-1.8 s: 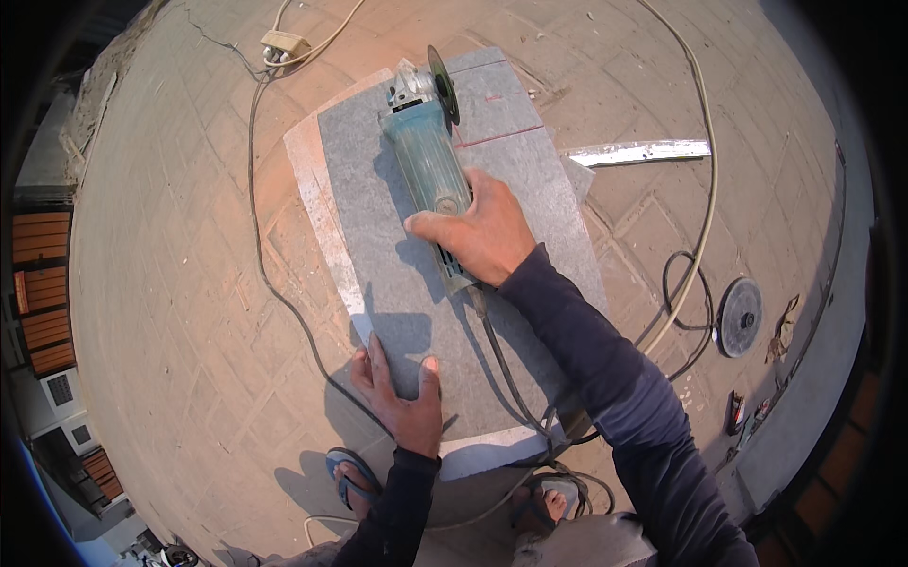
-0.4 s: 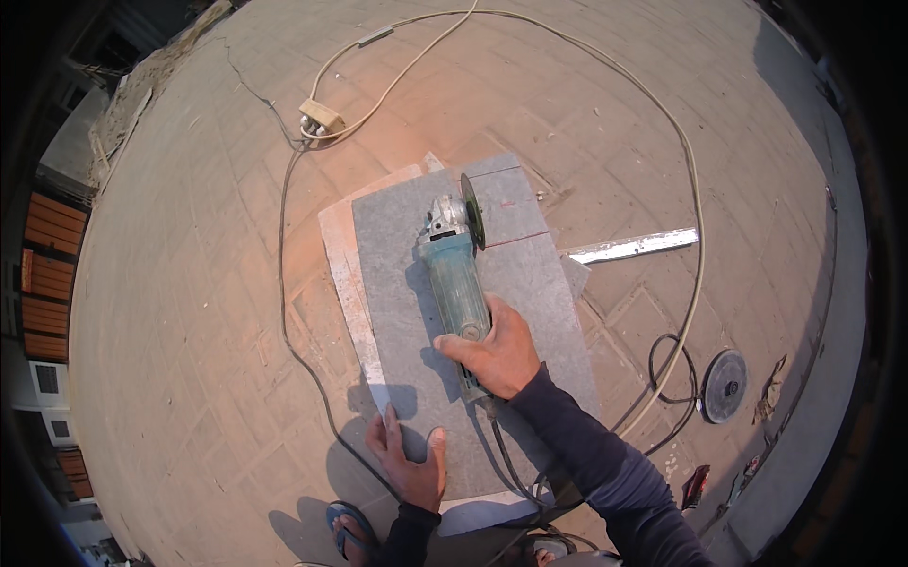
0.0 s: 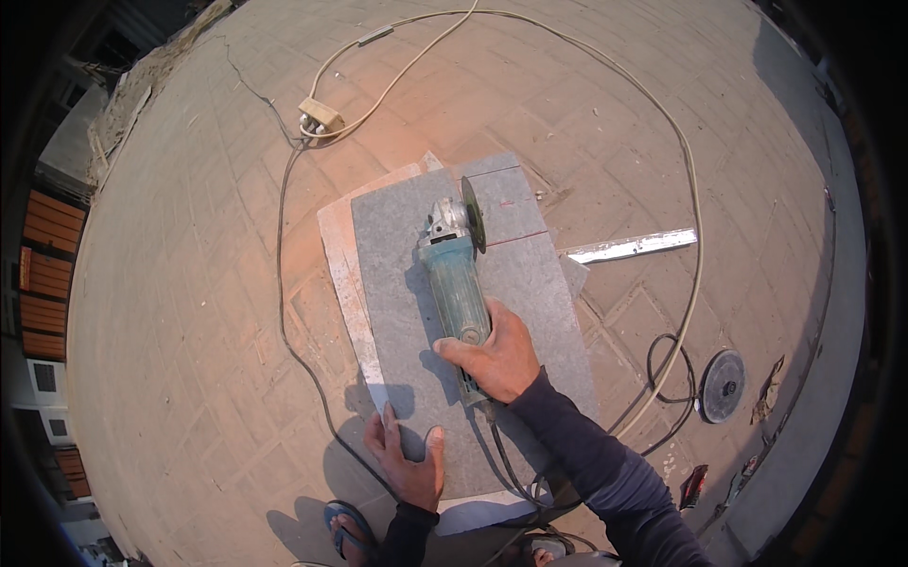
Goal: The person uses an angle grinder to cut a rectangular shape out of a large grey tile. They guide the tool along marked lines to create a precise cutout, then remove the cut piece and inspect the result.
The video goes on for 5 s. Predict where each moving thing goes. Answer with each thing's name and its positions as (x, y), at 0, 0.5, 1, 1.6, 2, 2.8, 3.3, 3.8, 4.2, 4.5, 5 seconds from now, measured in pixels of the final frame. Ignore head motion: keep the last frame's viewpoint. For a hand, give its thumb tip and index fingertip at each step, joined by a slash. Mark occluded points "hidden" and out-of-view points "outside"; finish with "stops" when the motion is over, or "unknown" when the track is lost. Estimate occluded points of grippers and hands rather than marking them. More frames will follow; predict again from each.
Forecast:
teal angle grinder: (455, 285) (455, 283) (455, 277) (450, 268) (449, 262) (454, 267) (454, 273) (454, 275) (584, 259) (630, 298) (665, 374)
left hand: (437, 434)/(387, 408) (439, 435)/(388, 408) (439, 436)/(389, 410) (442, 437)/(391, 409) (445, 436)/(394, 409) (443, 437)/(391, 408) (441, 435)/(389, 408) (442, 434)/(389, 408) (446, 427)/(394, 398) (579, 434)/(563, 380) (585, 461)/(558, 426)
right hand: (443, 347)/(465, 319) (443, 342)/(465, 314) (442, 332)/(464, 310) (441, 322)/(461, 305) (440, 316)/(462, 298) (444, 321)/(465, 305) (444, 331)/(466, 308) (442, 335)/(463, 304) (558, 328)/(567, 299) (602, 347)/(601, 315) (612, 413)/(605, 368)

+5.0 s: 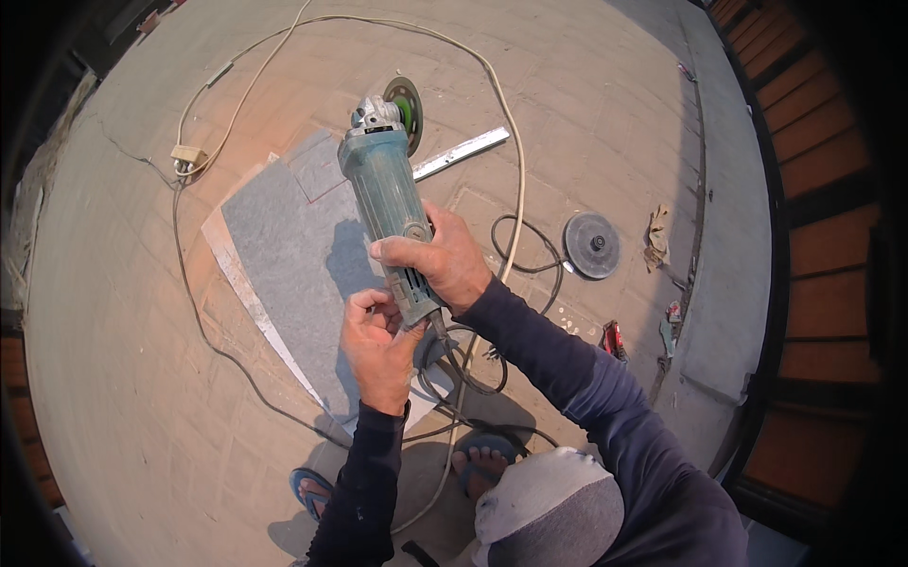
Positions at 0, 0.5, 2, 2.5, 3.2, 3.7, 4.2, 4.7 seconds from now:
teal angle grinder: (386, 196) (489, 213) (671, 314) stops
small grey tile offcut strip: (388, 195) (388, 195) (388, 195) (406, 187) (354, 138) (355, 132) (350, 128) (358, 143)
left hand: (426, 319)/(386, 295) (480, 335)/(448, 307) (303, 374)/(277, 304) (311, 374)/(284, 306) (313, 371)/(287, 305) unknown
right hand: (382, 248)/(389, 231) (469, 265)/(463, 254) (540, 243)/(548, 223) (423, 161)/(440, 161) (380, 116)/(393, 120) (380, 116)/(395, 120) (379, 116)/(394, 121) (381, 128)/(395, 129)

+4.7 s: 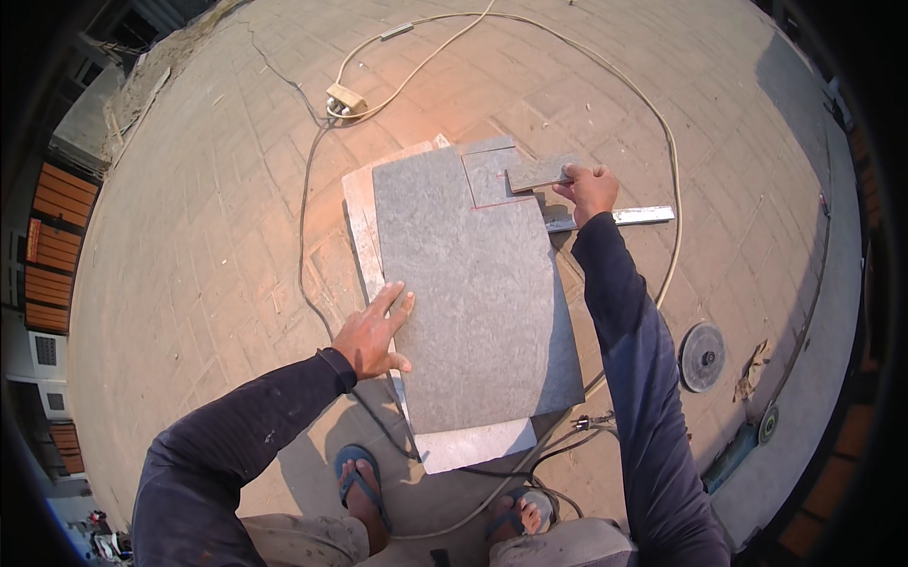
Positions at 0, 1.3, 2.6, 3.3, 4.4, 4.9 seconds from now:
teal angle grinder: (736, 451) (736, 451) (736, 451) (736, 451) (699, 417) (668, 362)
large grey tile: (471, 285) (471, 285) (432, 296) (427, 270) (427, 295) (427, 295)
small grey tile offcut strip: (545, 172) hidden (612, 275) stops
left hand: (406, 372)/(409, 298) (400, 345)/(379, 340) (338, 255)/(328, 267) (347, 210)/(329, 206) (612, 476)/(614, 437) (621, 453)/(598, 400)
right hand: (568, 164)/(581, 172) (534, 309)/(526, 316) (407, 419)/(401, 417) (528, 461)/(521, 445) (705, 449)/(688, 409) (655, 369)/(648, 348)

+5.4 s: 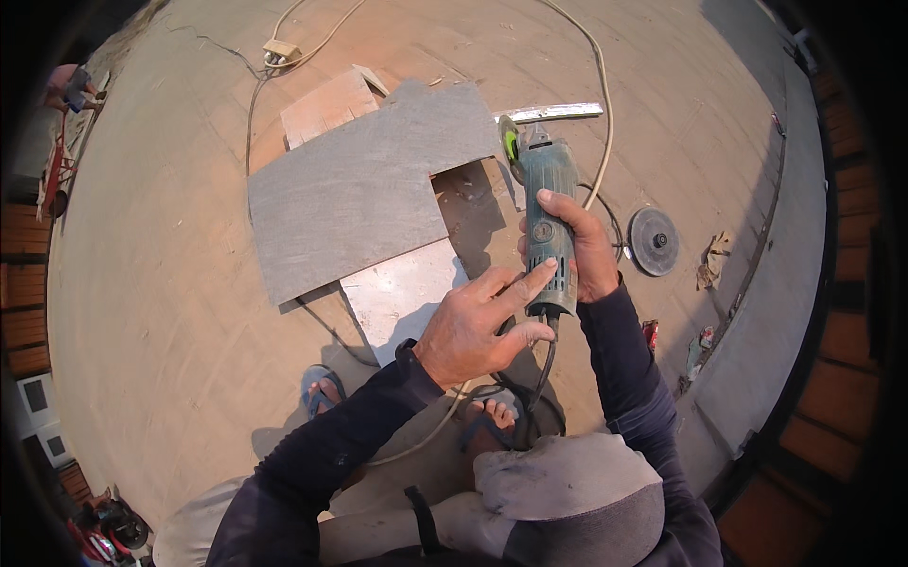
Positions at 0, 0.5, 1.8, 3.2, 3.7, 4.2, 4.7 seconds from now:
teal angle grinder: (549, 213) (517, 239) (495, 239) (507, 238) (505, 233) (501, 229) (498, 229)
left hand: (544, 331)/(555, 268) (560, 350)/(553, 284) (557, 319)/(542, 267) (561, 328)/(531, 272) (558, 311)/(520, 279) (559, 296)/(520, 270) unknown
right hand: (547, 197)/(532, 211) (535, 230)/(512, 242) (517, 227)/(486, 248) (533, 233)/(499, 249) (525, 224)/(496, 243) (519, 217)/(497, 236) (516, 216)/(495, 237)

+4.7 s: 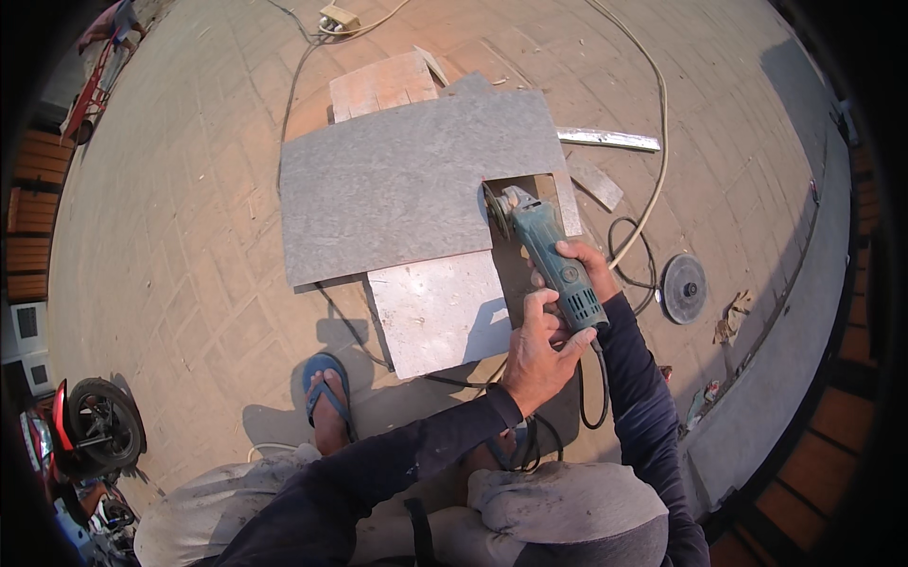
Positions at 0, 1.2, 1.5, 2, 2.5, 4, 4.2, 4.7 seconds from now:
teal angle grinder: (549, 255) (592, 280) (574, 290) (523, 267) (526, 260) (527, 276) (534, 271) (540, 259)
right hand: (564, 243)/(537, 259) (588, 313)/(573, 282) (569, 324)/(547, 302) (508, 299)/(523, 289) (506, 283)/(520, 282) (511, 303)/(522, 294) (517, 297)/(528, 290) (528, 285)/(539, 281)

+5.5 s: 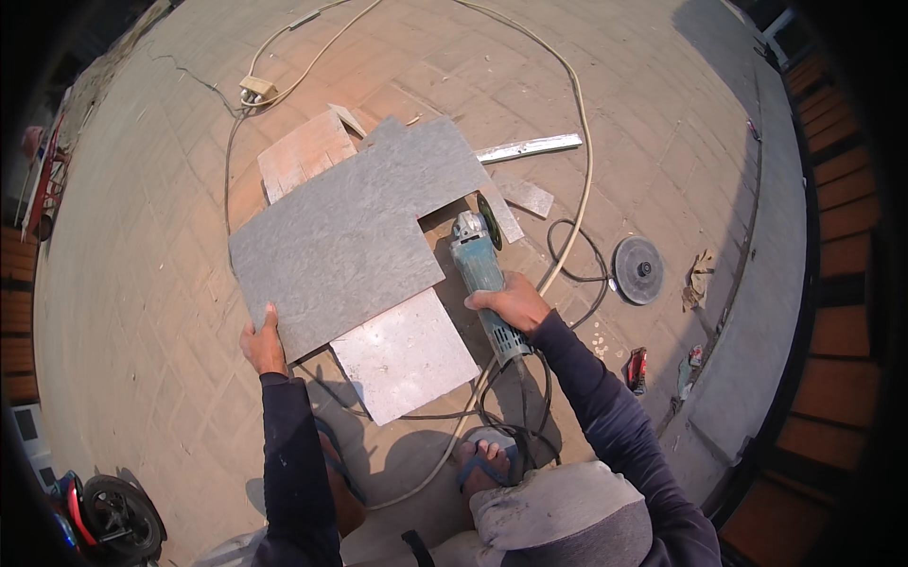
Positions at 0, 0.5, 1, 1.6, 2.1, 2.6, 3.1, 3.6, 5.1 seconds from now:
teal angle grinder: (481, 275) (483, 273) (483, 272) (484, 271) (487, 271) (501, 310) (484, 291) (495, 298) (688, 362)
left hand: (268, 305)/(261, 315) (271, 307)/(249, 325) (271, 308)/(252, 325) (273, 308)/(252, 325) (276, 304)/(266, 317) (268, 306)/(245, 318) (273, 296)/(246, 305) (266, 302)/(230, 306) (256, 243)/(251, 221)
right hand: (471, 303)/(487, 300) (473, 301)/(489, 293) (474, 297)/(488, 296) (475, 297)/(487, 290) (478, 296)/(490, 289) (492, 345)/(497, 331) (475, 320)/(489, 316) (484, 330)/(491, 317) (666, 373)/(683, 386)

